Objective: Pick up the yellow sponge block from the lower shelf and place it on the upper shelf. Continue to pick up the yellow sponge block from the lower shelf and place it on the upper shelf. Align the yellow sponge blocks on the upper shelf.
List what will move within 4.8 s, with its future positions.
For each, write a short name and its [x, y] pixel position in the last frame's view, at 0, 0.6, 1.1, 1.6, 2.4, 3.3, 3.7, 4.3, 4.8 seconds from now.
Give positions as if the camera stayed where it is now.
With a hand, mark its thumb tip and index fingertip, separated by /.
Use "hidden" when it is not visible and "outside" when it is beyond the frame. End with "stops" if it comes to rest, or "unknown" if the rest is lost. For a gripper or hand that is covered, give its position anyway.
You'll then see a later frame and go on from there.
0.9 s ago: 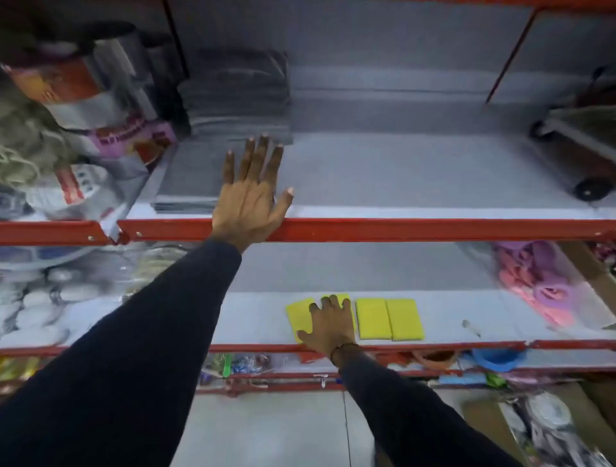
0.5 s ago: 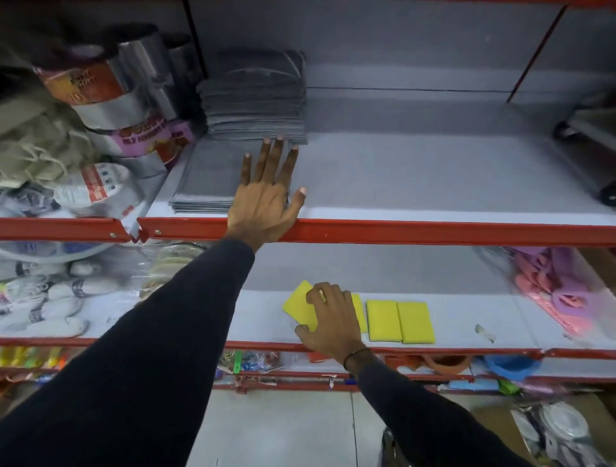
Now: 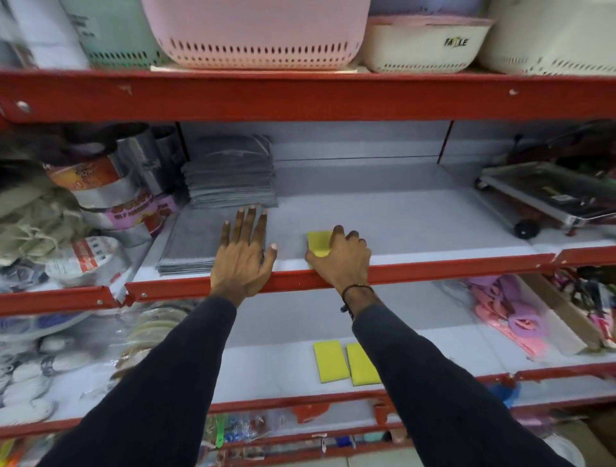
yellow sponge block: [331, 361] [320, 358] [313, 314] [367, 248] stops
yellow sponge block: [363, 365] [363, 365] [363, 365] [363, 365] [331, 331] [412, 245] stops
yellow sponge block: [392, 359] [392, 359] [392, 359] [392, 359] [392, 359] [391, 356] [406, 321] [438, 239] [454, 247]
left hand: [272, 246]/[260, 213] [272, 245]/[256, 214] [273, 246]/[257, 217] [271, 249]/[256, 220] [271, 247]/[258, 216] [270, 248]/[260, 215] [270, 249]/[259, 219] [313, 253]/[295, 222] [335, 301]/[333, 247]
right hand: [306, 253]/[335, 240] [309, 379]/[325, 365] [324, 332]/[328, 311] [382, 270]/[387, 274] [337, 352]/[338, 327] [375, 373]/[396, 353] [406, 342]/[414, 314] [430, 234]/[433, 232] [373, 279]/[369, 249]

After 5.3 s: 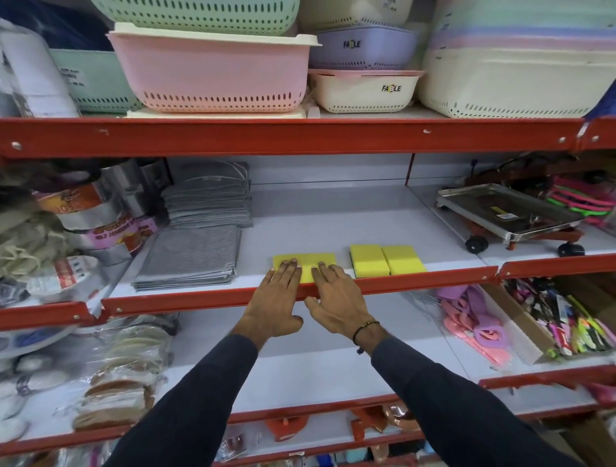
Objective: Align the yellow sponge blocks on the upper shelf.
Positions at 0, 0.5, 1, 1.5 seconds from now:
yellow sponge block: [369, 261] [365, 262] [354, 264] [355, 265]
right hand: [310, 296]/[317, 272] [355, 288]/[366, 266] [337, 291]/[352, 265] [379, 283]/[396, 261]

